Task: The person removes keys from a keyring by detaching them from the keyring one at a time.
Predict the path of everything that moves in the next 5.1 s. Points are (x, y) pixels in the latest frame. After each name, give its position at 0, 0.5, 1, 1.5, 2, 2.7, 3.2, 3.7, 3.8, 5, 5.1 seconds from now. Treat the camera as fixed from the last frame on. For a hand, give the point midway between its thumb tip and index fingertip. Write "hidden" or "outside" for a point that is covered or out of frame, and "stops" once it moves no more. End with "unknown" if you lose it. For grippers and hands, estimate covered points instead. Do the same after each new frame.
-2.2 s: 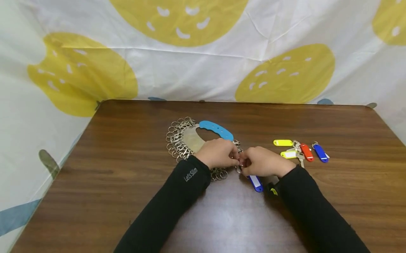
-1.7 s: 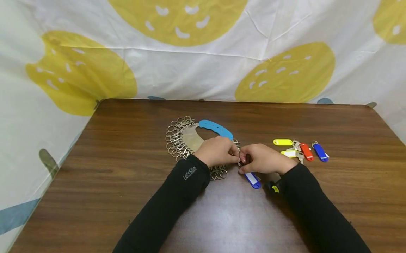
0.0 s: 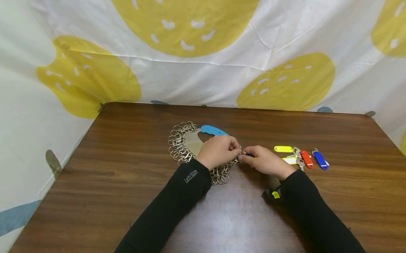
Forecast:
key with white-labeled blue tag: (248, 155) (249, 154) (247, 152) (246, 160) (247, 159) (248, 153) (248, 152) (247, 149) (247, 149) (245, 166) (245, 164)
left hand: (234, 150) (233, 152) (231, 148) (233, 152) (234, 153) (234, 154) (234, 160) (232, 155) (230, 157) (228, 152) (231, 149)
right hand: (236, 158) (237, 156) (235, 155) (235, 162) (236, 161) (235, 152) (233, 152) (233, 148) (232, 148) (233, 153) (233, 152)

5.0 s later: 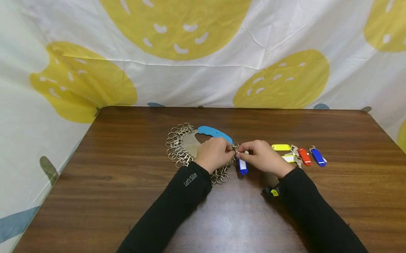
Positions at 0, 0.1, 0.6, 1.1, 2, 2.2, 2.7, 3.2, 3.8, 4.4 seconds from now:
key with white-labeled blue tag: (243, 165) (243, 164) (243, 159) stops

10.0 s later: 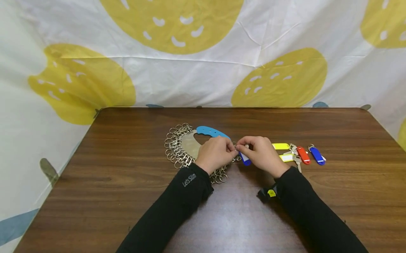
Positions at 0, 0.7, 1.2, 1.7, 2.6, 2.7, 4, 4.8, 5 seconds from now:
key with white-labeled blue tag: (245, 157) (245, 157) (245, 158) (245, 158) (245, 164) (244, 164) (247, 166) (251, 165) (252, 165)
right hand: (231, 145) (232, 146) (231, 146) (232, 148) (232, 152) (232, 152) (235, 155) (239, 155) (240, 155)

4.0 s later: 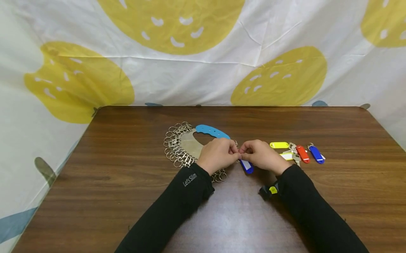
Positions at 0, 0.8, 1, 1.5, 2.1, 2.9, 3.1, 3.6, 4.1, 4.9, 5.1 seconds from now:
key with white-labeled blue tag: (246, 165) (251, 164) (252, 164) (265, 159) (280, 152) (289, 152) (293, 151) (314, 154) (314, 156) stops
left hand: (233, 153) (232, 153) (232, 153) (234, 158) (236, 166) (236, 165) (236, 165) (235, 165) (235, 165) (235, 165) (236, 160)
right hand: (235, 154) (238, 154) (239, 154) (250, 150) (263, 143) (271, 143) (275, 142) (293, 143) (296, 148) stops

